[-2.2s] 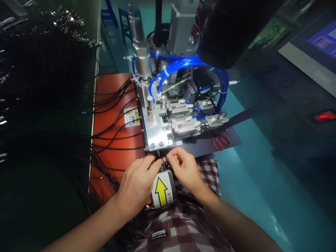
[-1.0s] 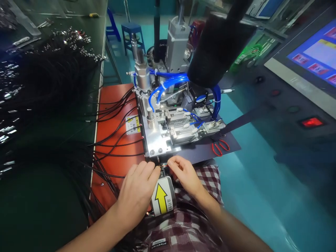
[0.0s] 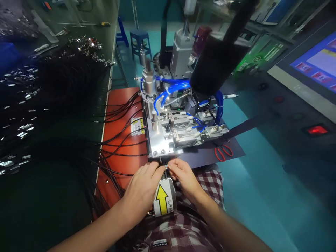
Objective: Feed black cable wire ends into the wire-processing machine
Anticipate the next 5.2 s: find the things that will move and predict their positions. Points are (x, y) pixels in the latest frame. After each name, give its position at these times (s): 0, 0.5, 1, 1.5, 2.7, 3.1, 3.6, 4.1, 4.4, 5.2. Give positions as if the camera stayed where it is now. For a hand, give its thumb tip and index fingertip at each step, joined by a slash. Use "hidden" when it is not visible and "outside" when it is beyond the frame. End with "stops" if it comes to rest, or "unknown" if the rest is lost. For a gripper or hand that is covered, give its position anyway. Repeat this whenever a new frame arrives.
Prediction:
black cable with stripped end: (151, 169) (140, 172) (137, 171) (128, 158) stops
black cable with stripped end: hidden hidden hidden hidden (133, 201) (131, 189) (151, 175) (150, 179) (149, 182) (150, 175)
left hand: (157, 177)/(165, 168) (135, 194)/(146, 175) (134, 194)/(145, 174) (133, 175)/(143, 165) (143, 228)/(149, 223) (127, 188)/(131, 194) (150, 179)/(156, 177) (170, 178)/(171, 190) (169, 184)/(172, 195) (165, 172)/(172, 179)
right hand: (167, 161)/(170, 168) (168, 162)/(170, 170) (182, 162)/(180, 169) (184, 164)/(184, 170) (186, 158)/(186, 169) (188, 159)/(187, 171) (177, 166)/(177, 172) (177, 180)/(171, 171) (168, 185)/(170, 187) (177, 165)/(173, 168)

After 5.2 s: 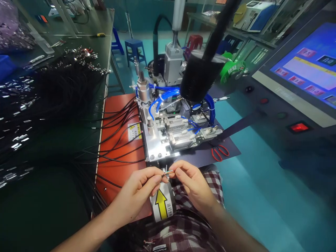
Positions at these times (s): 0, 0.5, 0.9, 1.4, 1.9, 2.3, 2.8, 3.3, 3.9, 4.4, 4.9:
black cable with stripped end: (149, 179) (149, 180) (149, 178) (147, 181) (144, 184) (146, 183) (147, 182) (147, 183) (148, 183) (150, 187) (150, 185)
left hand: (163, 175)/(170, 182) (165, 177)/(169, 189) (163, 175)/(167, 186) (164, 177)/(167, 173) (167, 176)/(163, 180) (167, 178)/(167, 181) (165, 176)/(164, 180) (167, 178)/(164, 185) (167, 180)/(165, 186) (169, 186)/(166, 191) (169, 181)/(166, 186)
right hand: (175, 168)/(171, 171) (172, 171)/(172, 178) (170, 173)/(169, 180) (166, 177)/(166, 184) (163, 181)/(165, 189) (170, 175)/(168, 178) (169, 177)/(169, 182) (170, 175)/(170, 181) (168, 178)/(170, 184) (168, 178)/(171, 185) (170, 182)/(173, 187)

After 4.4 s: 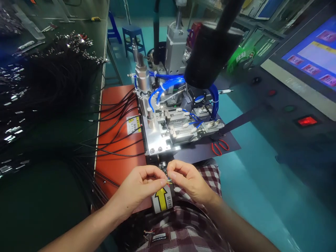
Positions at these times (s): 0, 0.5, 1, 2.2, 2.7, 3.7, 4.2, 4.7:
black cable with stripped end: (150, 181) (149, 179) (148, 179) (149, 168) stops
left hand: (169, 180)/(166, 184) (169, 175)/(166, 180) (168, 174)/(166, 180) (153, 173)/(164, 165) (150, 174)/(163, 164) stops
right hand: (168, 172)/(171, 179) (169, 176)/(173, 181) (169, 173)/(168, 175) (167, 161)/(171, 167) stops

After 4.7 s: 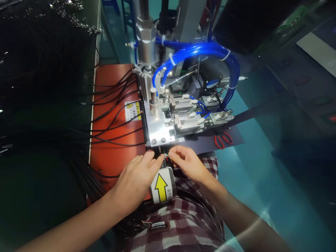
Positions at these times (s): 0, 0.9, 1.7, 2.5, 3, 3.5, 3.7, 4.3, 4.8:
right hand: (167, 153)/(170, 159) (169, 153)/(170, 159) (168, 152)/(171, 157) (168, 153)/(171, 157) (168, 152)/(171, 157) (171, 159)/(171, 166) (173, 156)/(173, 162) (164, 152)/(165, 153) (167, 152)/(170, 158)

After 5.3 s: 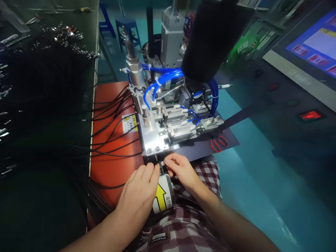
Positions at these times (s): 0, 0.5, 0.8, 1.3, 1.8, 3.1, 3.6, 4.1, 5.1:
black cable with stripped end: (146, 167) (145, 167) (145, 167) (140, 173) (124, 167) stops
black cable with stripped end: hidden hidden hidden hidden hidden (155, 206) (170, 196) (87, 237) hidden
bundle of black cables: (90, 194) (90, 194) (90, 194) (90, 194) (90, 194) (90, 194) (90, 194) (90, 194) (61, 221)
left hand: (149, 181)/(158, 168) (150, 176)/(158, 166) (151, 176)/(159, 165) (140, 197)/(141, 174) (140, 196)/(139, 175) (159, 206)/(163, 211) (174, 198)/(178, 201) (70, 234)/(97, 229) (74, 135)/(72, 135)
right hand: (164, 158)/(166, 165) (164, 158)/(166, 166) (164, 158)/(166, 165) (166, 157)/(167, 166) (181, 155)/(178, 162) (171, 166)/(169, 176) (172, 163)/(163, 172) (120, 213)/(117, 204) (63, 248)/(67, 240)

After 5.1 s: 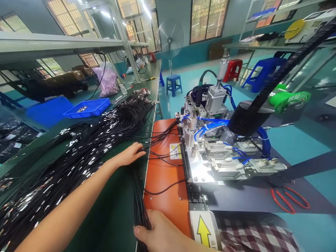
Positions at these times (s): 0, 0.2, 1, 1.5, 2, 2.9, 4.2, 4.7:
bundle of black cables: (140, 206) (141, 204) (140, 205) (151, 191) stops
black cable with stripped end: hidden hidden hidden (158, 197) (186, 205) (190, 204) (199, 207) (193, 206)
left hand: (146, 151)/(143, 151) (149, 161)/(146, 150) (136, 165)/(144, 171) (130, 171)/(141, 174) (187, 215)/(193, 204) (208, 206)/(211, 203) (216, 206)/(217, 203) (212, 206)/(213, 216)
right hand: (137, 228)/(136, 226) (139, 228)/(137, 225) (151, 233)/(149, 216) (170, 210)/(162, 208) (207, 209)/(201, 206) (217, 201)/(212, 200) (219, 210)/(217, 213) (219, 207)/(215, 211)

